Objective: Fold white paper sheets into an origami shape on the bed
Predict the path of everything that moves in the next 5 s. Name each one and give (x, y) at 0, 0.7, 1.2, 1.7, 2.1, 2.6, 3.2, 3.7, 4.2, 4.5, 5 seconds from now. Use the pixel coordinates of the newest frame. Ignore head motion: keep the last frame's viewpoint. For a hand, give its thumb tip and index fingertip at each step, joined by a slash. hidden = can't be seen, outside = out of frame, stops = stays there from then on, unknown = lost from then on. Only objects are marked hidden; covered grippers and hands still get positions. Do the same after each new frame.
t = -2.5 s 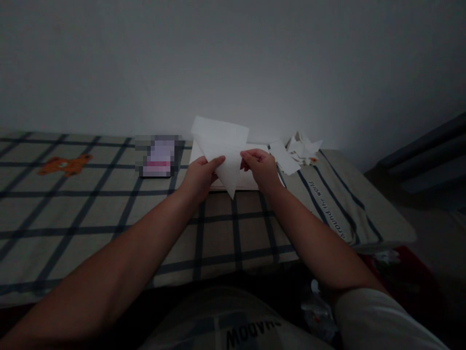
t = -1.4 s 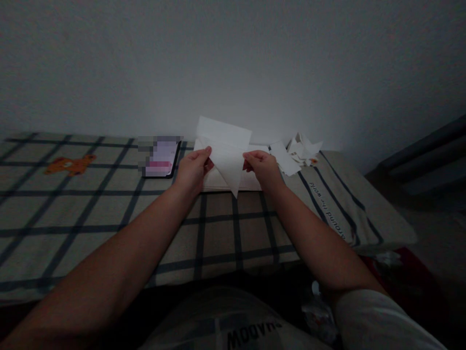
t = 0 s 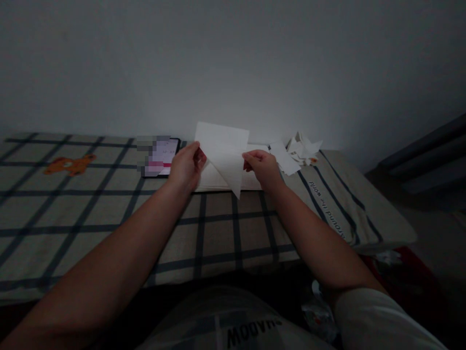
folded white paper sheet: (225, 152) (228, 146) (231, 144) (228, 143) (227, 140) (228, 138) (226, 144) (223, 146) (221, 149) (220, 150) (227, 140)
left hand: (200, 142)/(197, 147) (224, 156)/(219, 162) (229, 160)/(222, 168) (226, 160)/(219, 168) (224, 157)/(218, 167) (222, 154)/(216, 161) (213, 150)/(209, 154) (205, 146)/(200, 149) (199, 143)/(194, 145) (193, 140)/(192, 146) (217, 150)/(215, 158)
right hand: (243, 154)/(243, 159) (245, 152)/(245, 157) (246, 152)/(246, 155) (244, 152)/(244, 157) (238, 158)/(238, 163) (238, 159)/(239, 163) (237, 160)/(238, 165) (236, 162)/(237, 167) (235, 164)/(236, 169) (235, 165)/(236, 169) (240, 158)/(240, 163)

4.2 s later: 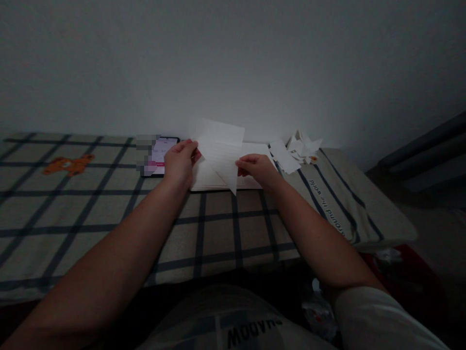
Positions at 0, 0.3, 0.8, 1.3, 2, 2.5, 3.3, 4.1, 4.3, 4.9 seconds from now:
folded white paper sheet: (220, 148) (219, 149) (227, 139) (226, 136) (220, 129) (221, 123) stops
left hand: (198, 142)/(193, 144) (193, 139)/(191, 145) (216, 148)/(214, 157) (226, 157)/(216, 164) (222, 153)/(214, 164) (229, 158)/(221, 168) (232, 160)/(226, 169) (233, 162)/(227, 172) (235, 165)/(228, 174) (238, 170)/(232, 175)

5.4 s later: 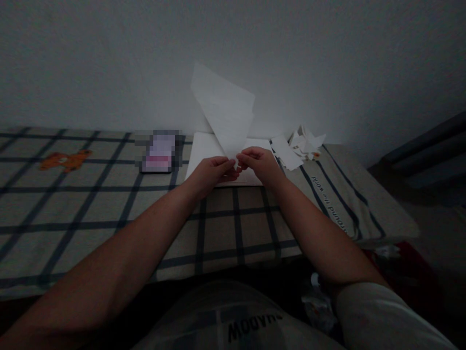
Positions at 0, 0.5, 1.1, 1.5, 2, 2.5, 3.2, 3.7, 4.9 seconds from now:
folded white paper sheet: (226, 107) (235, 104) (238, 100) (235, 105) (228, 105) (223, 114) (227, 127) (225, 131) (226, 139)
left hand: (238, 161)/(237, 168) (235, 160)/(240, 163) (243, 165)/(238, 160) (232, 156)/(229, 151) (231, 156)/(223, 156) (229, 154)/(220, 164) (224, 146)/(219, 154) (217, 146)/(210, 150) (209, 141)/(204, 146)

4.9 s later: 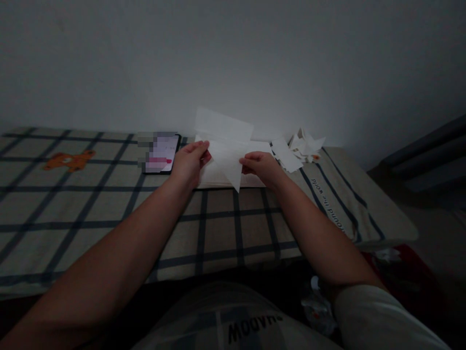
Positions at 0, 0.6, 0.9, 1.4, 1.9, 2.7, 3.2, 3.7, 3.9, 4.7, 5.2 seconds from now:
left hand: (210, 143)/(206, 148) (202, 139)/(200, 144) (201, 140)/(196, 140) (200, 139)/(194, 141) (197, 137)/(194, 143) (219, 152)/(215, 154) (220, 156)/(215, 158) (220, 155)/(216, 158) (220, 155)/(215, 158) (223, 158)/(217, 160) (216, 151)/(218, 155)

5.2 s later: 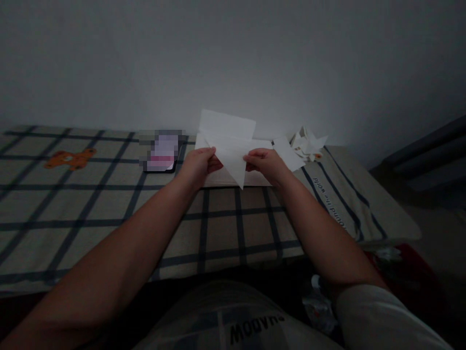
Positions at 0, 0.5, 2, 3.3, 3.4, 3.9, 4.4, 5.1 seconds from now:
folded white paper sheet: (230, 141) (230, 138) (229, 145) (233, 133) (234, 133) (235, 132) (241, 129) (238, 125)
left hand: (217, 149)/(220, 153) (215, 146)/(212, 153) (204, 140)/(202, 142) (233, 165)/(228, 166) (235, 171)/(232, 167) (230, 163)/(228, 166) (230, 159)/(231, 162) (227, 161)/(228, 165)
right hand: (242, 157)/(245, 162) (242, 157)/(244, 162) (239, 160)/(243, 164) (245, 154)/(248, 158) stops

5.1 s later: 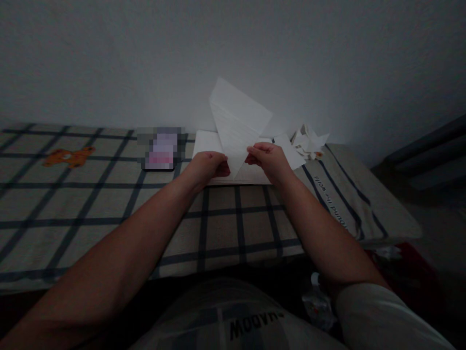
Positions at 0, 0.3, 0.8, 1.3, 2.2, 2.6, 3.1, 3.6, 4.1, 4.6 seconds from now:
folded white paper sheet: (238, 122) (236, 123) (234, 126) (234, 128) (234, 127) (233, 129) (231, 131) (231, 133) (231, 135) (228, 144)
left hand: (227, 159)/(228, 163) (227, 158)/(224, 163) (225, 156)/(224, 161) (222, 154)/(224, 159) (221, 152)/(221, 158) (221, 154)/(221, 157) (220, 152)/(219, 155) (216, 146)/(215, 155) (211, 141)/(212, 150) (206, 138)/(203, 140)
right hand: (245, 147)/(250, 154) (244, 149)/(249, 156) (244, 149)/(248, 156) (243, 151)/(248, 157) (242, 152)/(247, 159) (242, 153)/(247, 159) (241, 154)/(246, 159) (241, 154)/(245, 161) (239, 156)/(244, 162) (238, 161)/(244, 166)

